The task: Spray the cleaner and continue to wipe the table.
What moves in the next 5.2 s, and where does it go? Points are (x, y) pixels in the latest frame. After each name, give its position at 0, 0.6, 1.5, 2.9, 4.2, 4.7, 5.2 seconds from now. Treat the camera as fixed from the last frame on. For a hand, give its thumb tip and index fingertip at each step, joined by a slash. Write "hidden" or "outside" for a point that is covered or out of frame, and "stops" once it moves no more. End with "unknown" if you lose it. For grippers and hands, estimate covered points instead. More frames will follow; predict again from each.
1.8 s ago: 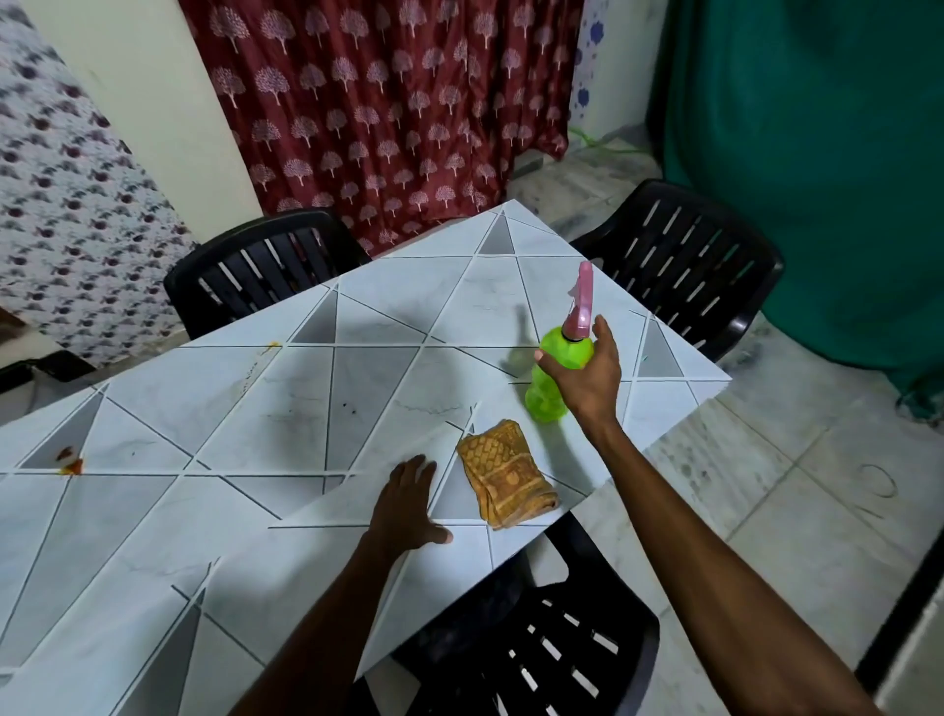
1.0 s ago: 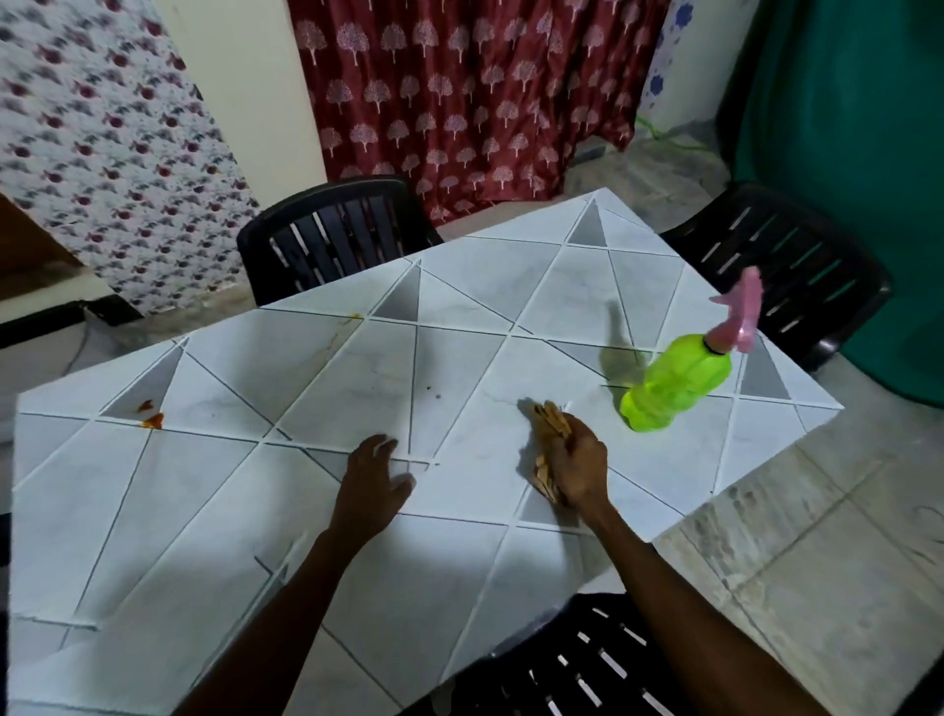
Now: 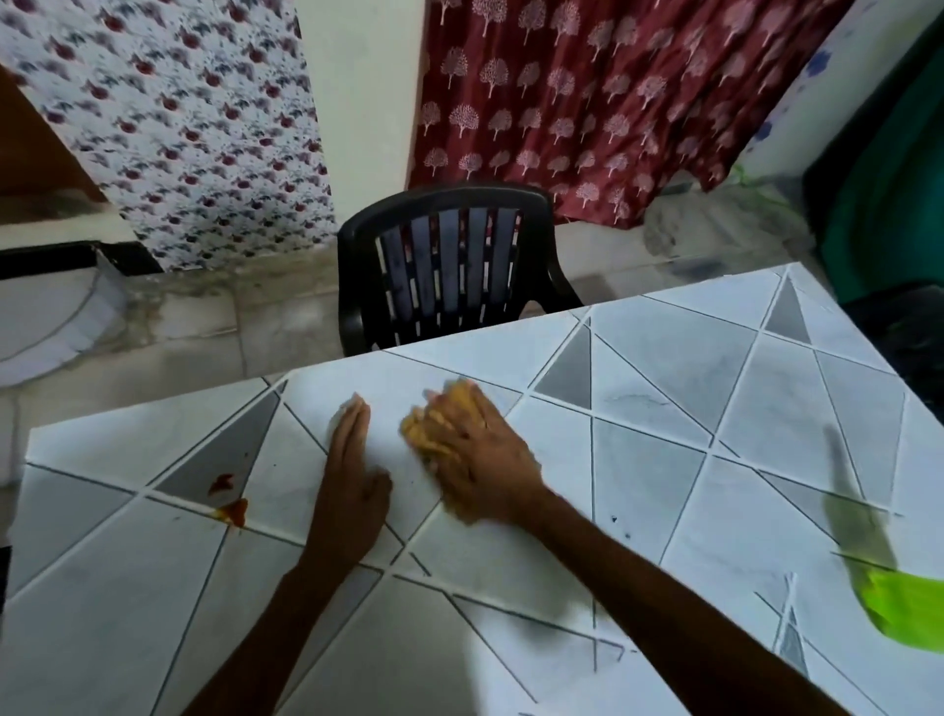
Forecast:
yellow-brown cloth: (445, 440) (459, 591) (776, 681) outside outside outside outside
left hand: (393, 465)/(368, 410) (385, 508)/(378, 466) (491, 646)/(470, 583) outside outside outside outside/(216, 650)
right hand: (440, 443)/(425, 401) (458, 613)/(435, 561) (775, 686)/(768, 634) outside outside outside outside

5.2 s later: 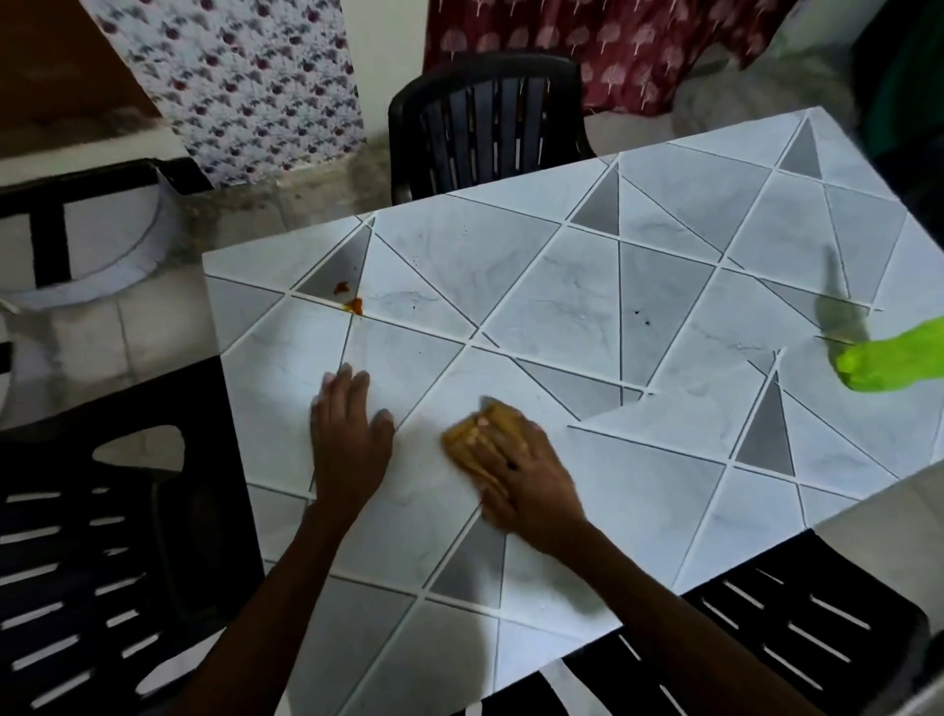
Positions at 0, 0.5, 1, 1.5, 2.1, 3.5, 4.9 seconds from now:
yellow-brown cloth: (485, 444) (412, 347) (455, 236) (465, 194) (371, 221) (280, 447) (474, 416)
left hand: (382, 412)/(361, 380) (362, 385)/(330, 355) (352, 365)/(312, 339) (346, 363)/(309, 340) (289, 377)/(254, 356) (223, 461)/(226, 443) (326, 528)/(285, 505)
right hand: (493, 468)/(481, 427) (419, 362)/(407, 323) (446, 253)/(454, 217) (442, 213)/(452, 187) (347, 243)/(353, 214) (291, 470)/(256, 439) (477, 437)/(463, 400)

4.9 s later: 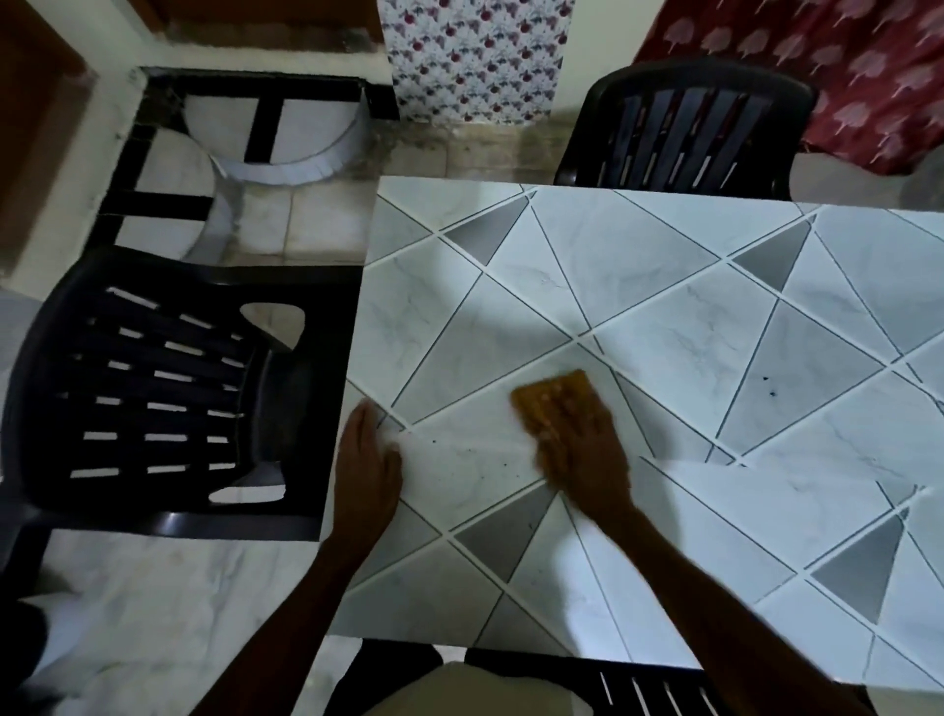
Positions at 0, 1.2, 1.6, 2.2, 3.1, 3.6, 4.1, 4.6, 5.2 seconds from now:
yellow-brown cloth: (555, 409) (346, 599) (328, 546) (483, 616) (455, 545) (464, 555) (686, 637) (416, 642) (401, 603)
left hand: (393, 444)/(368, 410) (292, 572)/(302, 545) (277, 553)/(281, 531) (417, 540)/(411, 500) (386, 525)/(382, 490) (392, 558)/(390, 510) (390, 578)/(391, 517) (382, 565)/(393, 518) (353, 558)/(382, 525)
right hand: (549, 429)/(550, 390) (359, 633)/(332, 596) (329, 585)/(317, 539) (485, 654)/(477, 609) (460, 569)/(444, 542) (470, 590)/(456, 547) (699, 650)/(700, 620) (424, 660)/(417, 638) (390, 635)/(402, 601)

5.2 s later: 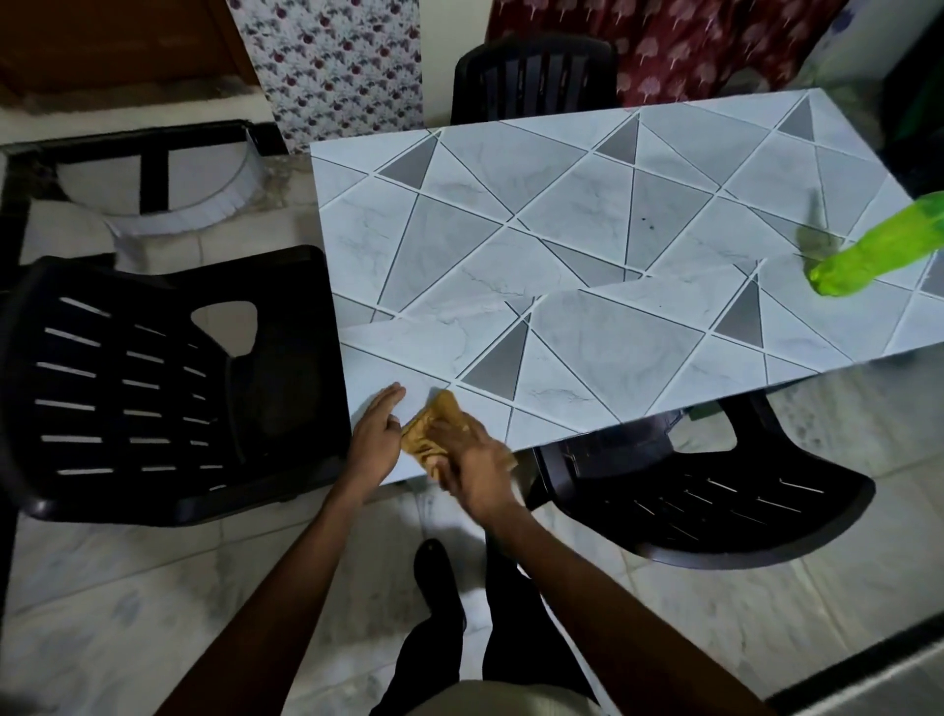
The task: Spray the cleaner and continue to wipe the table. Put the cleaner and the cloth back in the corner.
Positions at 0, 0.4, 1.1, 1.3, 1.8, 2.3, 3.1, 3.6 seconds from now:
green spray bottle with pink nozzle: (894, 242) (894, 242) (894, 242) (894, 242) (894, 242) (894, 242) (894, 242) outside
yellow-brown cloth: (438, 433) (489, 464) (410, 476) (513, 462) (769, 418) (815, 364) outside outside
left hand: (386, 419)/(401, 390) (379, 431)/(398, 402) (381, 426)/(396, 400) (420, 425)/(425, 404) (653, 406)/(658, 396) (707, 354)/(725, 343) outside/(922, 182) outside
right hand: (438, 457)/(438, 434) (527, 493)/(486, 476) (449, 507)/(409, 475) (523, 483)/(514, 454) (770, 392)/(752, 388) (810, 351)/(800, 340) outside outside

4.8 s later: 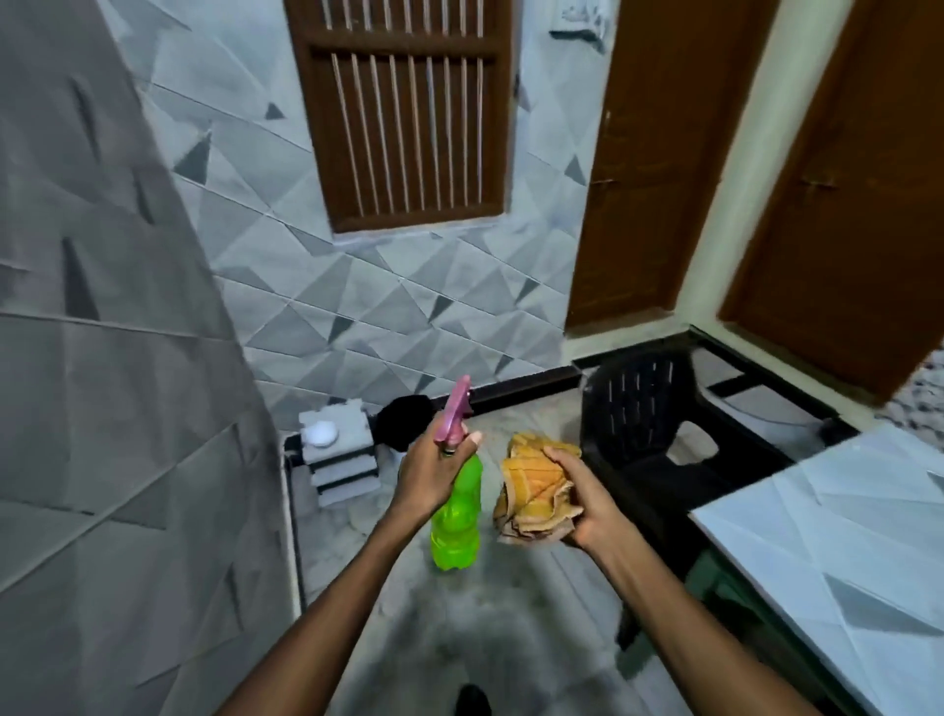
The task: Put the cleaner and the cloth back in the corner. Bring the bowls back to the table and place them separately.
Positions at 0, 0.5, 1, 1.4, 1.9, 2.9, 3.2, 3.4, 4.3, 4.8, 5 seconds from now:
green spray bottle with pink nozzle: (457, 497) (326, 339) (278, 325) (275, 327) (302, 370) (310, 389) (305, 399) stops
yellow-brown cloth: (537, 489) (389, 351) (340, 344) (340, 357) (346, 400) (345, 408) stops
small white bowl stack: (320, 434) (320, 434) (320, 434) (320, 434) (320, 434) (320, 434) (320, 434) (320, 433) (322, 429) (346, 371) (383, 365)
left hand: (475, 430)/(462, 402) (334, 292)/(318, 271) (281, 298)/(264, 277) (277, 318)/(275, 298) (304, 358)/(301, 365) (318, 389)/(304, 382) (309, 412)/(291, 402) (313, 415)/(295, 408) (310, 419)/(307, 421) (330, 360)/(334, 359) (369, 350)/(369, 346)
right hand: (535, 449)/(517, 457) (400, 333)/(381, 336) (336, 325)/(347, 341) (341, 345)/(347, 351) (348, 393)/(348, 394) (351, 402)/(353, 402) (325, 424)/(334, 425) (327, 427)/(333, 427) (331, 418)/(335, 419) (356, 362)/(362, 360) (394, 362)/(400, 363)

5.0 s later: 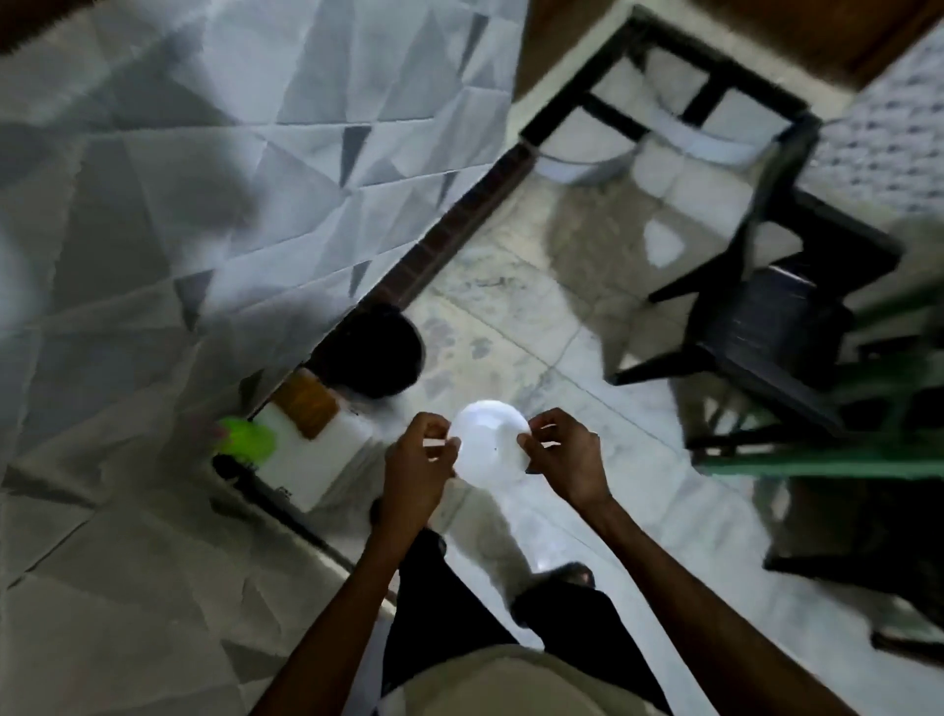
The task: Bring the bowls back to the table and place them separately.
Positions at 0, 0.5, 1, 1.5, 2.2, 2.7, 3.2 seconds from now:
small white bowl stack: (490, 444) outside outside outside outside outside outside
left hand: (461, 445)/(452, 436) outside outside outside outside outside outside
right hand: (523, 441)/(535, 437) outside outside outside outside outside outside

